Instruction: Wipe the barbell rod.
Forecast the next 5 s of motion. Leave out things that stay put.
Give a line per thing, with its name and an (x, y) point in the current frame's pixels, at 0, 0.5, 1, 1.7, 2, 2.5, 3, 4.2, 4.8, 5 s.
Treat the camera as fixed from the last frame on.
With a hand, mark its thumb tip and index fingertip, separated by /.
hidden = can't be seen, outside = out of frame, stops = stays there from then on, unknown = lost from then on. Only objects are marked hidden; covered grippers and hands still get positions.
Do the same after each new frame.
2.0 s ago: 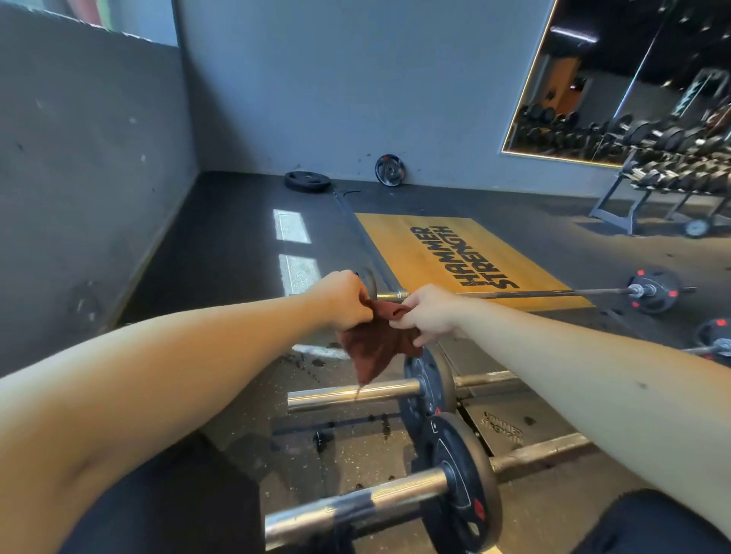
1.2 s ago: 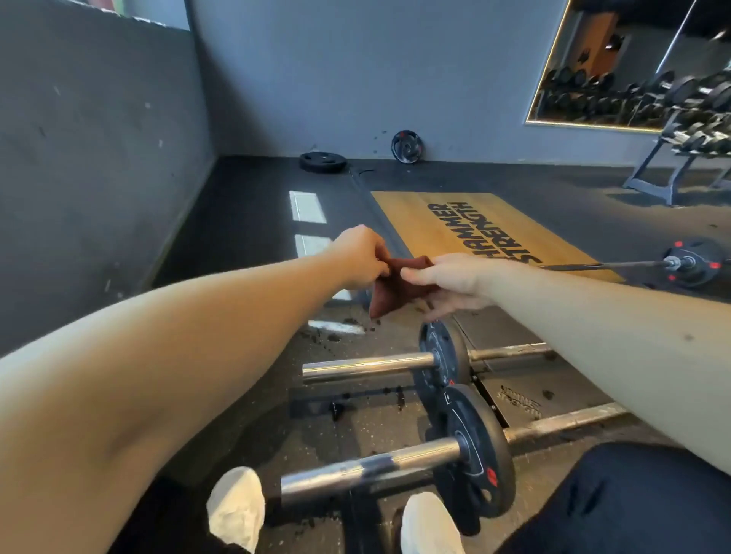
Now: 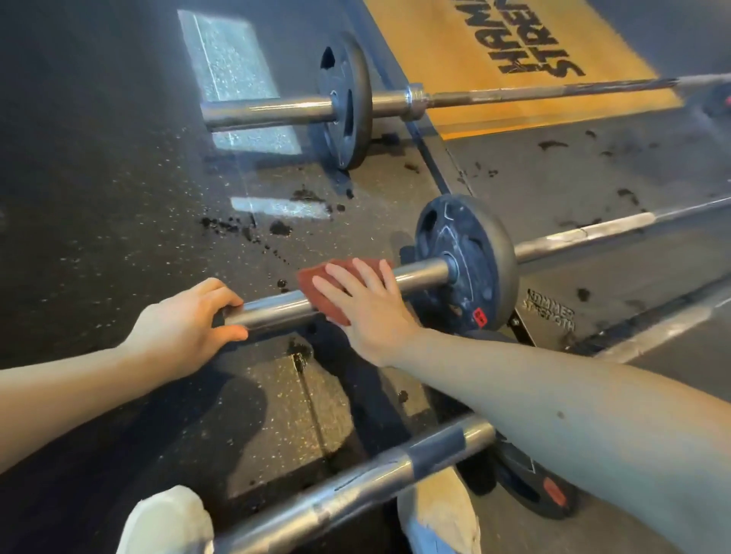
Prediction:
red-brown cleaning cloth: (335, 286) (347, 251) (392, 211) (378, 184) (289, 194) (364, 182) (364, 190) (368, 252) (323, 263) (387, 249)
steel barbell: (583, 235) (567, 214) (550, 190) (535, 166) (530, 161) (518, 163) (524, 167) (547, 221) (555, 217) (553, 217)
black weight plate with red label: (465, 266) (451, 238) (440, 207) (430, 178) (428, 177) (428, 177) (428, 177) (459, 242) (448, 236) (448, 236)
left hand: (247, 332)/(240, 306) (234, 275)/(231, 255) (224, 228)/(215, 220) (218, 180)/(218, 181) (217, 176)/(218, 177) (215, 177)/(224, 179) (218, 186)/(228, 192) (231, 275)/(242, 292) (223, 281)/(226, 267) (227, 280)/(229, 260)
right hand: (335, 315)/(318, 275) (311, 275)/(317, 233) (360, 239)/(376, 191) (322, 218)/(352, 168) (242, 234)/(262, 180) (336, 216)/(345, 166) (344, 229)/(349, 170) (336, 265)/(363, 249) (314, 286)/(303, 249) (369, 272)/(374, 239)

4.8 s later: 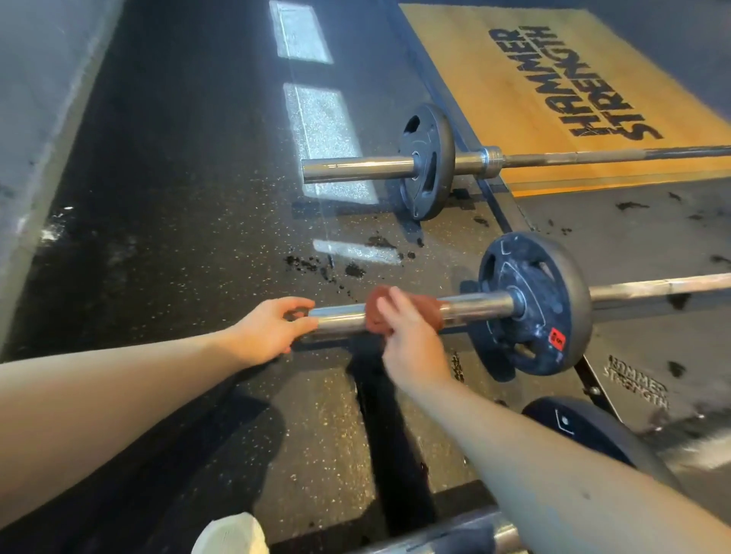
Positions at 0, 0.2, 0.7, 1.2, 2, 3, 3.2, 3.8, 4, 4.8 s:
red-brown cleaning cloth: (404, 311) (467, 303) (471, 302) (357, 304) (370, 303) (485, 292) (368, 307) (481, 289) (480, 296) (452, 288)
steel barbell: (657, 287) (653, 286) (649, 283) (649, 278) (651, 279) (637, 278) (643, 277) (671, 275) (667, 274) (643, 268)
left hand: (312, 319)/(314, 306) (316, 318)/(317, 300) (312, 312)/(317, 294) (292, 316)/(311, 293) (277, 322)/(310, 297) (307, 303)/(314, 292) (307, 288)/(314, 298) (351, 332)/(335, 295) (343, 331)/(330, 298) (337, 312)/(329, 291)
right hand: (393, 332)/(386, 295) (447, 323)/(452, 291) (447, 313)/(451, 286) (341, 320)/(335, 289) (351, 319)/(345, 289) (467, 305)/(475, 279) (344, 326)/(342, 291) (471, 313)/(461, 278) (459, 325)/(459, 273) (449, 310)/(446, 274)

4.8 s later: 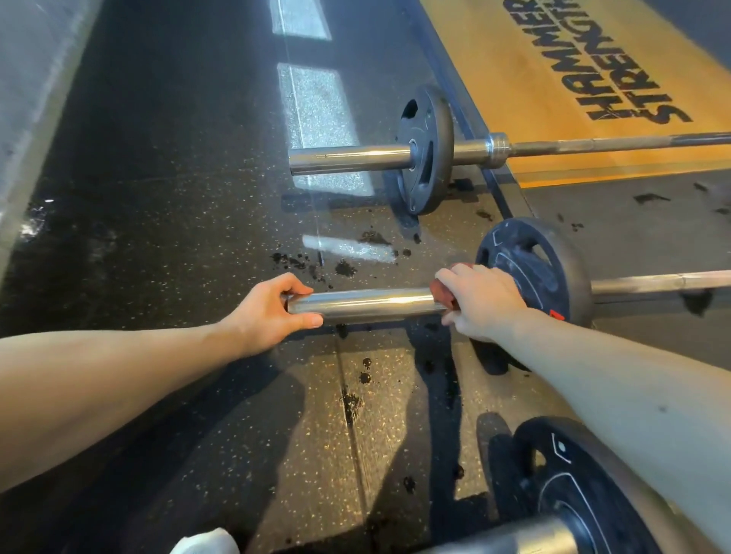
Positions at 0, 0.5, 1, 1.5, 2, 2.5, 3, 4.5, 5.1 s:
red-brown cleaning cloth: (445, 294) (446, 276) (461, 261) (419, 237) (319, 243) (463, 250) (459, 259) (562, 371) (548, 363)
steel barbell: (660, 282) (657, 272) (668, 262) (656, 241) (645, 235) (643, 235) (667, 247) (710, 282) (700, 277)
black weight plate with red label: (535, 284) (535, 284) (535, 284) (514, 245) (515, 253) (515, 253) (515, 253) (530, 290) (526, 286)
left hand: (319, 319)/(311, 296) (316, 295)/(315, 291) (317, 275)/(305, 270) (317, 236)/(305, 241) (282, 238)/(295, 242) (298, 243)/(301, 237) (297, 258)/(301, 251) (377, 321)/(377, 278) (362, 310)/(374, 283)
right hand: (441, 317)/(439, 277) (440, 307)/(437, 270) (442, 295)/(445, 247) (409, 258)/(420, 225) (282, 262)/(290, 226) (415, 260)/(434, 227) (426, 278)/(444, 242) (537, 327)/(575, 314) (538, 327)/(549, 321)

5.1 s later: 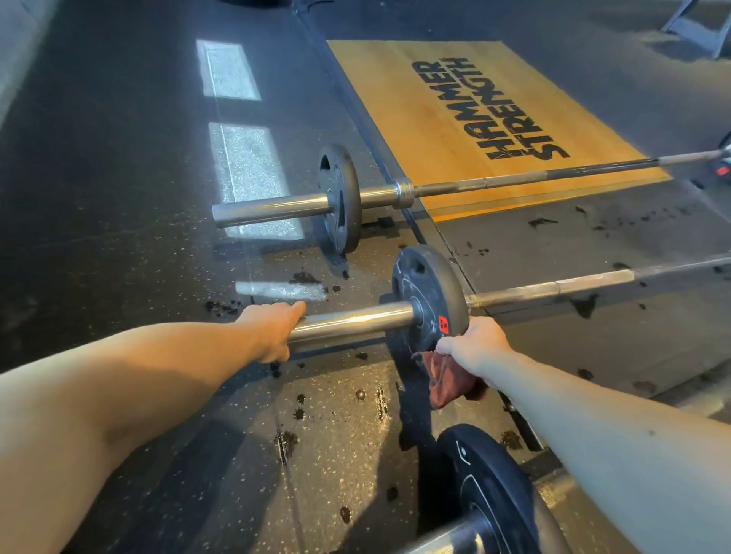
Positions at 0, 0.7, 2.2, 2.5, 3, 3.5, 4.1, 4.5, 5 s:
red-brown cleaning cloth: (449, 377) (378, 391) (407, 299) (409, 301) (433, 313) (462, 306) (441, 305) (473, 357) (472, 300)
steel barbell: (553, 289) (558, 297) (562, 284) (562, 284) (562, 284) (562, 284) (573, 291) (580, 304) (562, 277)
black weight plate with red label: (429, 310) (367, 325) (370, 339) (370, 326) (370, 326) (370, 326) (373, 344) (375, 358) (361, 311)
left hand: (286, 349)/(295, 322) (287, 365)/(297, 335) (393, 288)/(381, 271) (393, 286)/(381, 274) (385, 267)/(376, 262) (382, 265)/(372, 262) (397, 313)/(383, 303) (404, 330)/(392, 313) (404, 280)/(379, 252)
right hand: (437, 346)/(447, 339) (365, 349)/(383, 345) (405, 322)/(398, 305) (411, 297)/(405, 282) (442, 314)/(431, 306) (460, 315)/(464, 295) (437, 294)/(434, 288) (475, 364)/(473, 355) (470, 303)/(475, 287)

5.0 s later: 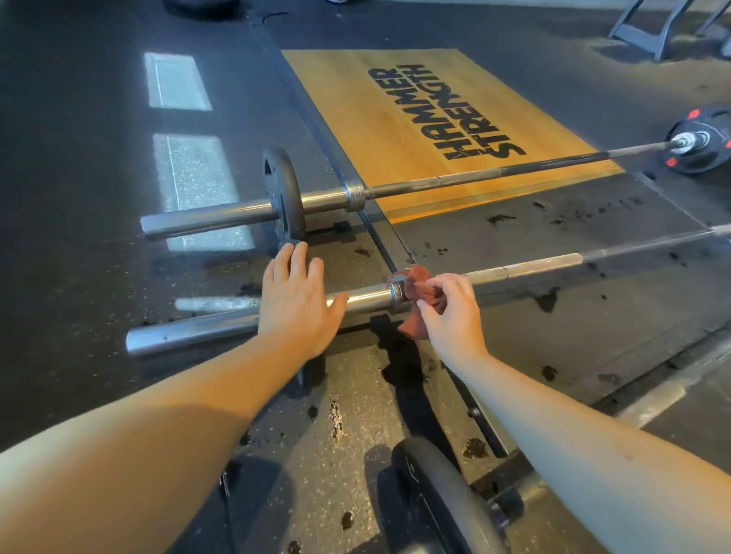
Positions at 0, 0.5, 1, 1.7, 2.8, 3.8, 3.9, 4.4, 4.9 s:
red-brown cleaning cloth: (419, 300) (397, 305) (406, 287) (377, 300) (383, 326) (403, 335) (415, 335) (225, 309) (171, 343)
steel barbell: (508, 271) (493, 257) (501, 267) (516, 290) (531, 308) (501, 274) (502, 277) (477, 283) (438, 281)
black weight plate with red label: (298, 320) (295, 301) (300, 316) (312, 360) (319, 383) (307, 329) (307, 335) stops
left hand: (341, 284)/(315, 255) (328, 257)/(311, 247) (341, 310)/(318, 283) (352, 301)/(325, 282) (362, 376)/(349, 350) (313, 261)/(302, 247) (312, 261)/(303, 246) (149, 341)/(153, 324) (118, 370)/(132, 347)
right hand: (418, 304)/(421, 287) (395, 316)/(395, 312) (402, 287)/(405, 268) (381, 298)/(379, 284) (396, 327)/(390, 324) (413, 344)/(407, 337) (418, 335)/(416, 326) (239, 300)/(228, 286) (196, 366)/(180, 329)

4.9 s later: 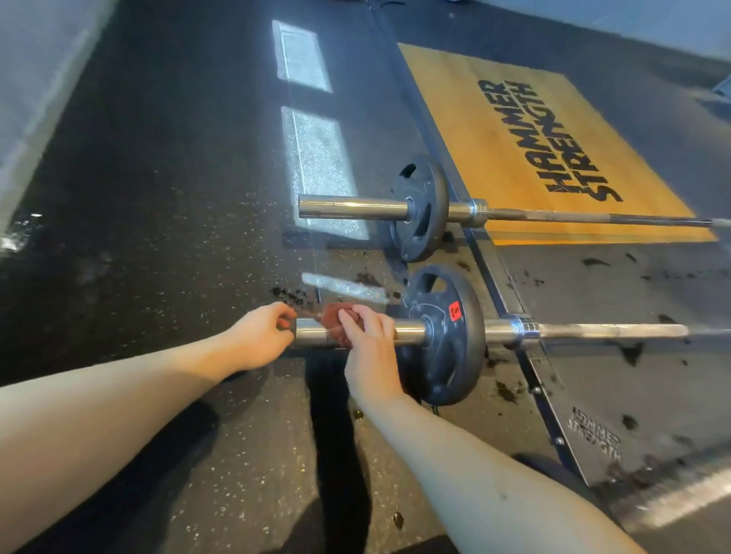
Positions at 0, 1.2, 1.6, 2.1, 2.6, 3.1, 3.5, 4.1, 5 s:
red-brown cleaning cloth: (338, 321) (472, 400) (459, 403) (490, 387) (549, 392) (597, 405) (674, 374) outside outside
steel barbell: (614, 331) (643, 339) (642, 338) (650, 341) (659, 345) (690, 356) outside stops
black weight plate with red label: (443, 335) (443, 336) (439, 334) (467, 335) (511, 343) (508, 355) stops
left hand: (288, 333)/(293, 314) (311, 318)/(303, 332) (309, 320)/(305, 335) unknown
right hand: (356, 347)/(347, 311) (449, 356)/(473, 356) (450, 363)/(464, 363) (490, 346)/(506, 355) (541, 354)/(554, 358) (572, 342)/(589, 366) (725, 308)/(648, 340) outside outside

